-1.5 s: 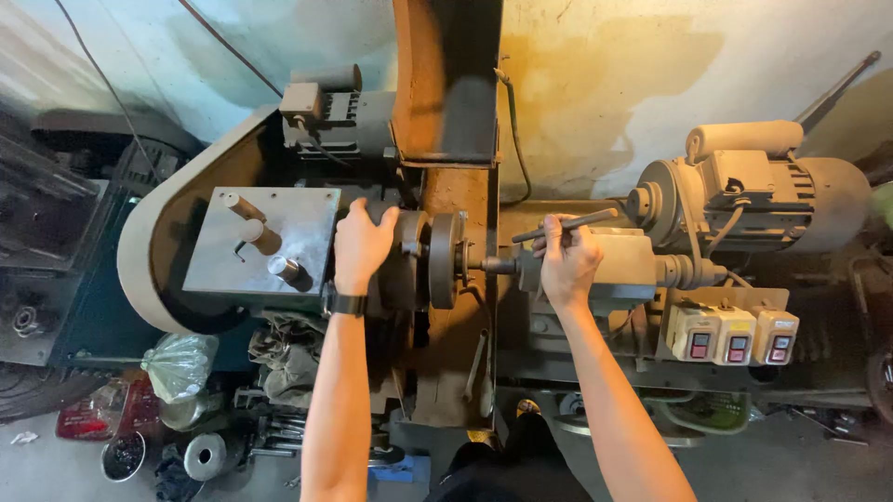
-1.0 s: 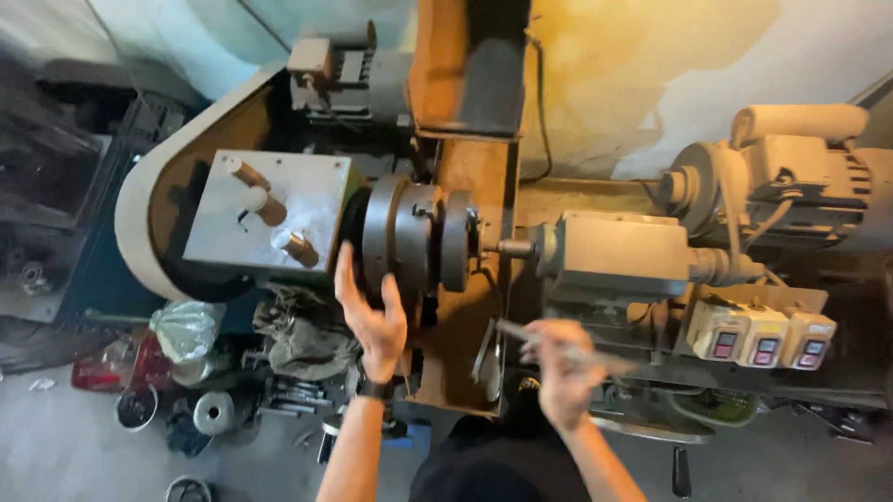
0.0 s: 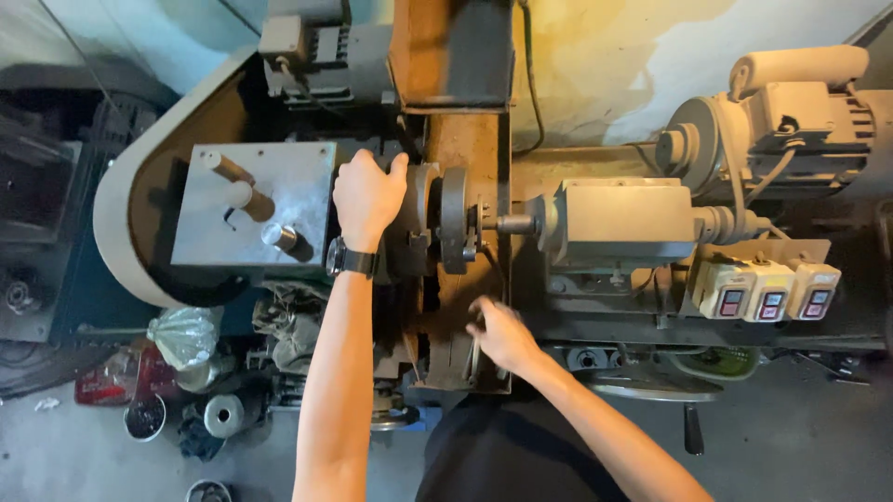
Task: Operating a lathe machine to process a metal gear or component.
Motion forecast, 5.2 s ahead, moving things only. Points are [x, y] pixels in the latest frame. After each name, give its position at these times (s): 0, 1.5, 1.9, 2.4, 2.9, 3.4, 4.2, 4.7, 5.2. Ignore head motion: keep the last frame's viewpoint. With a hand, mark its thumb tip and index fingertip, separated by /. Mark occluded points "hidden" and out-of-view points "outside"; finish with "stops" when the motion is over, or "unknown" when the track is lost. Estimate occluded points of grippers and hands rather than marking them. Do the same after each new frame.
curved hinged chuck guard: [453, 56] [453, 56] [453, 56] [453, 56] [453, 56] [453, 56] [453, 56] outside outside
left hand: [405, 156]/[375, 173] [393, 159]/[367, 161] [384, 206]/[357, 181] [386, 187]/[358, 172] [382, 221]/[353, 199] [387, 196]/[360, 176] [384, 201]/[354, 178] outside outside
right hand: [476, 323]/[480, 306] [487, 257]/[486, 255] [503, 260]/[501, 255] [487, 255]/[485, 250] [505, 260]/[504, 255] [490, 254]/[486, 249] [502, 311]/[508, 298] [606, 189]/[614, 177] [603, 199]/[608, 192]

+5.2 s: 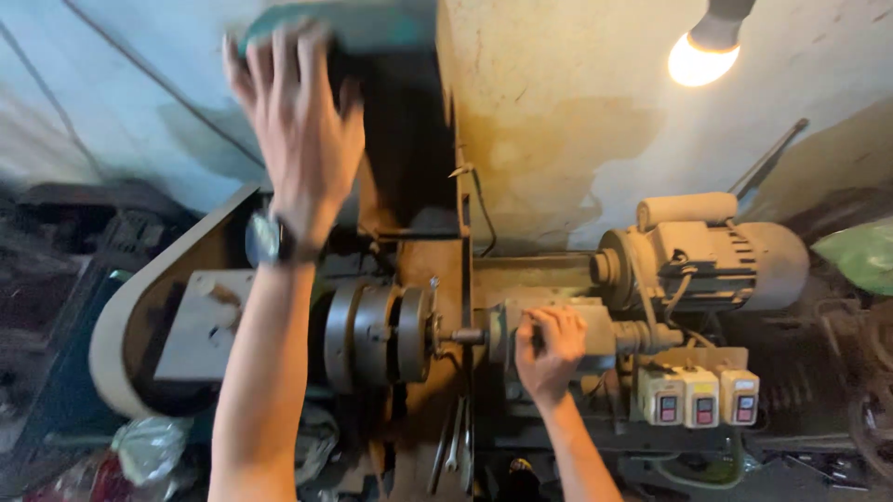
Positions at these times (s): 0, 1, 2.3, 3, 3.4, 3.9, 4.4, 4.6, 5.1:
curved hinged chuck guard: [377, 112] [393, 341] [403, 333] stops
left hand: [348, 84]/[325, 39] [383, 466]/[331, 452] outside outside outside outside outside outside outside
right hand: [526, 317]/[530, 311] outside outside outside outside outside stops

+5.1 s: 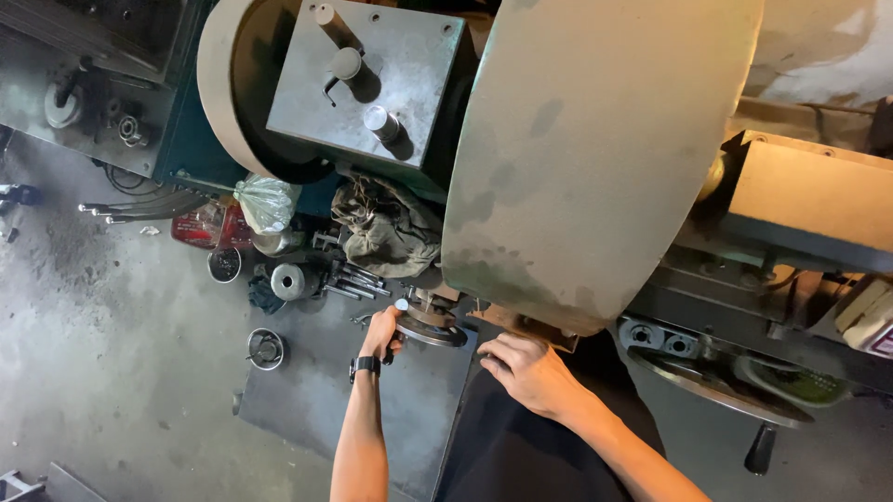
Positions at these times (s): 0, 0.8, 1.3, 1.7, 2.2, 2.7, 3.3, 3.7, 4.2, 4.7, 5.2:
small metal handwheel: [428, 330] [411, 319] [411, 319] [411, 319] [411, 319] [411, 319] [417, 326] stops
left hand: [396, 309]/[398, 323] [391, 310]/[382, 307] [887, 340]/outside [877, 316]/[885, 276] [869, 313]/[877, 268] outside [409, 346]/[408, 343] [411, 313]/[398, 314] [410, 313]/[391, 320] stops
right hand: [483, 366]/[484, 354] [537, 361]/[539, 353] outside outside outside outside [662, 396]/[660, 386] [574, 398]/[575, 378] [538, 390]/[533, 365] stops

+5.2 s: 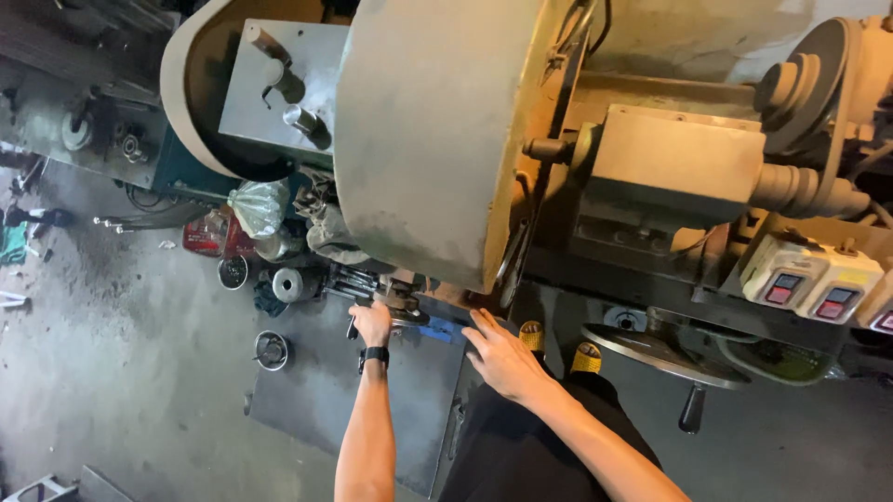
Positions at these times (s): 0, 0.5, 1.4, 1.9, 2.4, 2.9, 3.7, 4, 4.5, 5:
large handwheel with black handle: [664, 356] [664, 356] [664, 356] [664, 356] [664, 356] [664, 356] [649, 350] [643, 343] [649, 347] [643, 341]
left hand: [374, 301]/[360, 308] [373, 301]/[359, 310] [373, 298]/[359, 308] [373, 297]/[358, 306] [373, 296]/[358, 304] [372, 297]/[365, 307] [701, 270]/[724, 222] [699, 253]/[725, 192] [670, 246]/[697, 191] [693, 257]/[725, 196]
right hand: [469, 356]/[466, 329] [472, 357]/[468, 330] [475, 355]/[472, 327] [475, 353]/[473, 325] [474, 351]/[472, 323] [481, 353]/[478, 325] [704, 390]/[731, 381] [701, 386]/[705, 399] [575, 350]/[575, 364] [698, 381]/[705, 397]

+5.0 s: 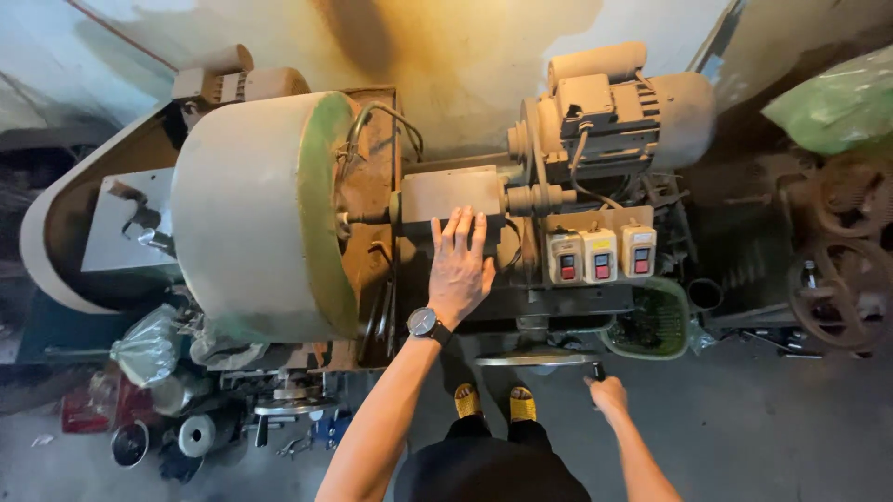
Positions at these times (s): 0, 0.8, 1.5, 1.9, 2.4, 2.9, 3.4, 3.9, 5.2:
left hand: [489, 263]/[480, 214] [480, 264]/[471, 217] [484, 266]/[469, 217] [482, 266]/[468, 217] [492, 266]/[478, 215] [477, 267]/[463, 218] [491, 268]/[478, 217] [479, 270]/[463, 220] [477, 268]/[463, 221]
right hand: [585, 376]/[596, 389] [527, 380]/[530, 396] [493, 383]/[495, 395] [510, 386]/[513, 397] [581, 380]/[591, 395] [473, 380]/[478, 393] [585, 376]/[593, 391] [478, 384]/[481, 399] [471, 383]/[477, 397]

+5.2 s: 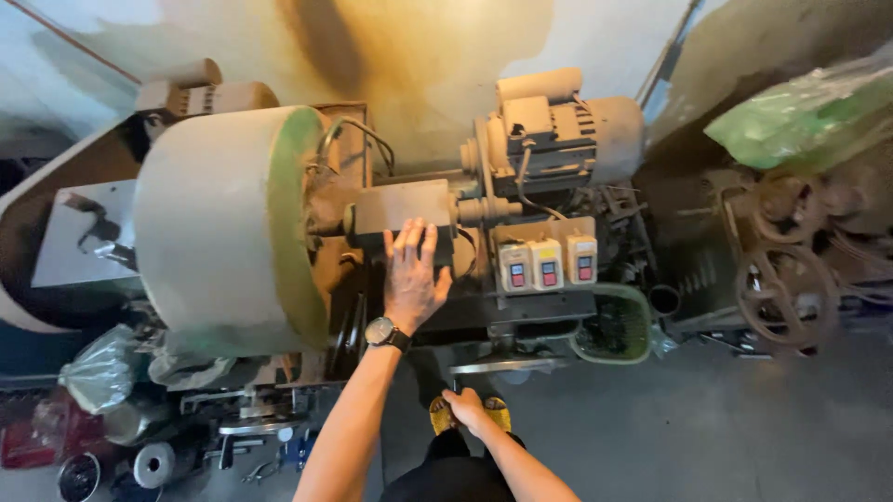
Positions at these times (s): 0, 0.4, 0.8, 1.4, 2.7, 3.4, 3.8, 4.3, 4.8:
right hand: [444, 391]/[450, 405] [543, 385]/[550, 395] [516, 388]/[524, 407] [512, 388]/[516, 400] [545, 386]/[552, 395] [452, 389]/[456, 404] [520, 391]/[529, 402] [532, 389]/[536, 398] [462, 390]/[468, 404]

